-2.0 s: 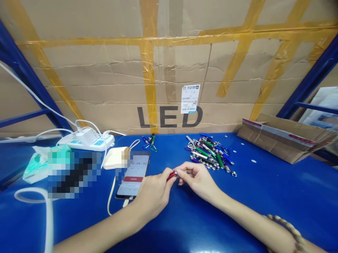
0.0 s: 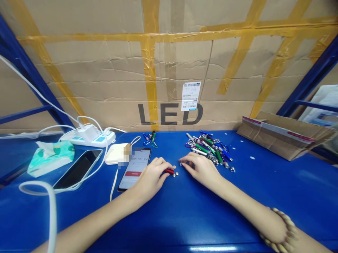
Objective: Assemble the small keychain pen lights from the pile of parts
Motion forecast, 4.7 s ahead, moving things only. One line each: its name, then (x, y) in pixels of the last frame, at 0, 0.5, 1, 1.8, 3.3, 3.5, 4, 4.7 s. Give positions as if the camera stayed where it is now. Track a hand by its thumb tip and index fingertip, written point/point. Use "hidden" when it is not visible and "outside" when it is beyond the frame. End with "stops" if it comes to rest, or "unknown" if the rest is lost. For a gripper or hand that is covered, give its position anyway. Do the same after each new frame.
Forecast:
red pen light barrel: (168, 171) (169, 169) (174, 173) (175, 170) (199, 150) stops
green pen light barrel: (153, 137) (153, 137) (153, 137) (153, 137) (153, 137) (151, 137) (154, 140) (176, 163)
green carabiner clip: (154, 145) (154, 145) (154, 145) (154, 145) (154, 145) (154, 145) (166, 155) (186, 171)
left hand: (168, 172)/(175, 172) (167, 172)/(175, 163) (174, 178)/(172, 163) (172, 169)/(172, 163) (154, 149)/(156, 142) (151, 148)/(154, 143) (166, 163)/(169, 153) (164, 159)/(170, 159)
right hand: (184, 162)/(179, 163) (176, 168)/(173, 166) (174, 178)/(171, 172) (177, 170)/(172, 164) (185, 164)/(180, 164) (185, 164)/(179, 163) (184, 164)/(178, 164) (182, 171)/(174, 163)

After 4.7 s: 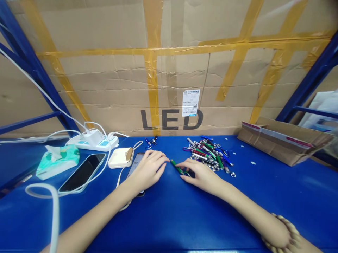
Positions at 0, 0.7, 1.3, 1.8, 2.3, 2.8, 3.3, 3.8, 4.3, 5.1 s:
green pen light barrel: (177, 167) (172, 168) (169, 167) (166, 171) (165, 174) (166, 176) (170, 177) (171, 177) (171, 194) (172, 175)
green carabiner clip: (186, 175) (176, 174) (177, 166) (177, 166) (175, 171) (176, 176) (176, 176) (176, 168) (175, 169) (179, 150)
left hand: (165, 163)/(171, 163) (170, 169)/(173, 170) (171, 168)/(175, 168) (173, 169)/(175, 168) (171, 169)/(173, 176) (175, 172)/(172, 184) (176, 171)/(173, 185) (179, 170)/(178, 172) (185, 176)/(184, 185) (180, 172)/(180, 181)
right hand: (183, 175)/(175, 167) (179, 173)/(176, 166) (178, 169)/(172, 170) (180, 166)/(171, 162) (178, 176)/(169, 166) (177, 177)/(172, 169) (177, 175)/(178, 180) (182, 168)/(177, 168) (181, 170)/(175, 167) (183, 160)/(178, 164)

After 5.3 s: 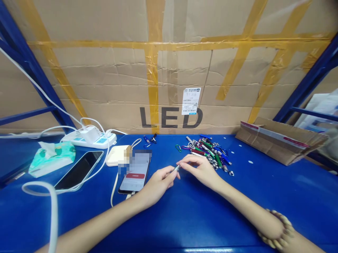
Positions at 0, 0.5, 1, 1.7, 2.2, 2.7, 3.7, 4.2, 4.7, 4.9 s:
green pen light barrel: (173, 174) (174, 178) (174, 183) (167, 167) (169, 175) (178, 173) (180, 153) stops
left hand: (180, 170)/(179, 179) (181, 173)/(179, 186) (182, 174)/(179, 186) (167, 167)/(172, 167) (169, 176)/(177, 176) (173, 163)/(173, 162) (162, 157)/(162, 155) (160, 158)/(161, 155) (150, 150)/(152, 147) (139, 141)/(140, 138)
right hand: (179, 164)/(177, 167) (178, 169)/(177, 171) (180, 167)/(179, 172) (181, 164)/(179, 165) (175, 177)/(171, 169) (173, 178)/(170, 172) (170, 186)/(169, 185) (181, 170)/(181, 170) (183, 158)/(181, 155) (175, 157)/(171, 154)

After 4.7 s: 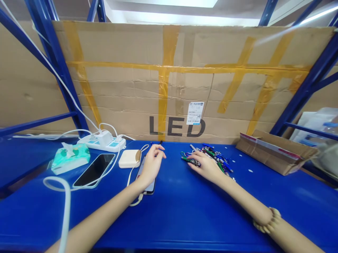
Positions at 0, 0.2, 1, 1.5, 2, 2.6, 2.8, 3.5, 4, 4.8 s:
black pen light with carabiner: (160, 145) (160, 145) (160, 145) (160, 146) (164, 145) (169, 157) (170, 159) (172, 161) (179, 172) (179, 174)
left hand: (162, 153)/(164, 150) (152, 145)/(153, 143) (146, 142)/(147, 139) (149, 143)/(149, 140) (160, 147)/(157, 143) (174, 155)/(173, 157) (177, 158)/(175, 160) (179, 158)/(177, 164) (185, 171)/(183, 178) (185, 166)/(178, 180)
right hand: (189, 163)/(187, 160) (181, 163)/(177, 160) (160, 152)/(160, 148) (160, 148)/(162, 145) (168, 135)/(168, 138) (187, 153)/(185, 157) (184, 160)/(183, 164) (187, 155)/(184, 158) (184, 160)/(182, 164) (181, 167)/(172, 166)

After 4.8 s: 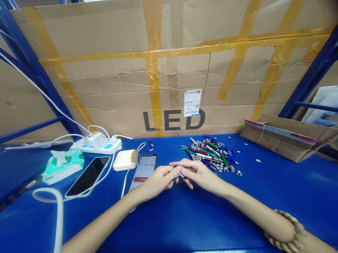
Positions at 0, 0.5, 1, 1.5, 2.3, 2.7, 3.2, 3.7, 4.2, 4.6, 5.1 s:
black pen light with carabiner: (177, 174) (172, 166) (173, 169) (174, 164) (176, 168) (178, 169) (175, 166) (174, 167) stops
left hand: (182, 167)/(176, 182) (174, 157)/(168, 168) (176, 159)/(172, 176) (175, 160)/(176, 166) (177, 162)/(173, 172) (180, 167)/(175, 178) (175, 160)/(169, 169) (175, 161)/(172, 169) (177, 164)/(172, 173) stops
right hand: (177, 168)/(168, 166) (176, 167)/(172, 160) (178, 167)/(175, 163) (180, 162)/(177, 158) (180, 162)/(175, 159) (180, 164)/(176, 161) (178, 164)/(173, 162) (178, 172)/(171, 165) (178, 174)/(174, 171) (178, 178)/(176, 176) (177, 173)/(172, 167)

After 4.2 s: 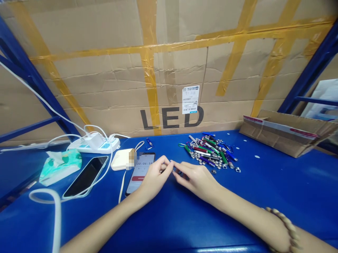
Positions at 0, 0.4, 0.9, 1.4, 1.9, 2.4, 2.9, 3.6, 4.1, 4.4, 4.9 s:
black pen light with carabiner: (173, 168) (173, 170) (172, 168) (172, 167) (173, 166) (171, 166) (172, 163) (166, 166) stops
left hand: (175, 162)/(169, 171) (176, 163)/(169, 171) (174, 162)/(169, 170) (174, 162)/(170, 171) (174, 162)/(170, 170) (173, 160)/(170, 168) (175, 161)/(175, 165) (174, 165)/(174, 165) (170, 166)/(176, 164) (172, 165)/(176, 161) (174, 164)/(171, 167)
right hand: (175, 173)/(172, 169) (176, 176)/(174, 174) (175, 172)/(170, 166) (175, 172)/(171, 163) (175, 172)/(172, 169) (173, 170)/(172, 175) (178, 162)/(174, 164) (174, 168)/(172, 162) (172, 170)/(167, 167) (176, 169)/(170, 169) (177, 170)/(176, 174)

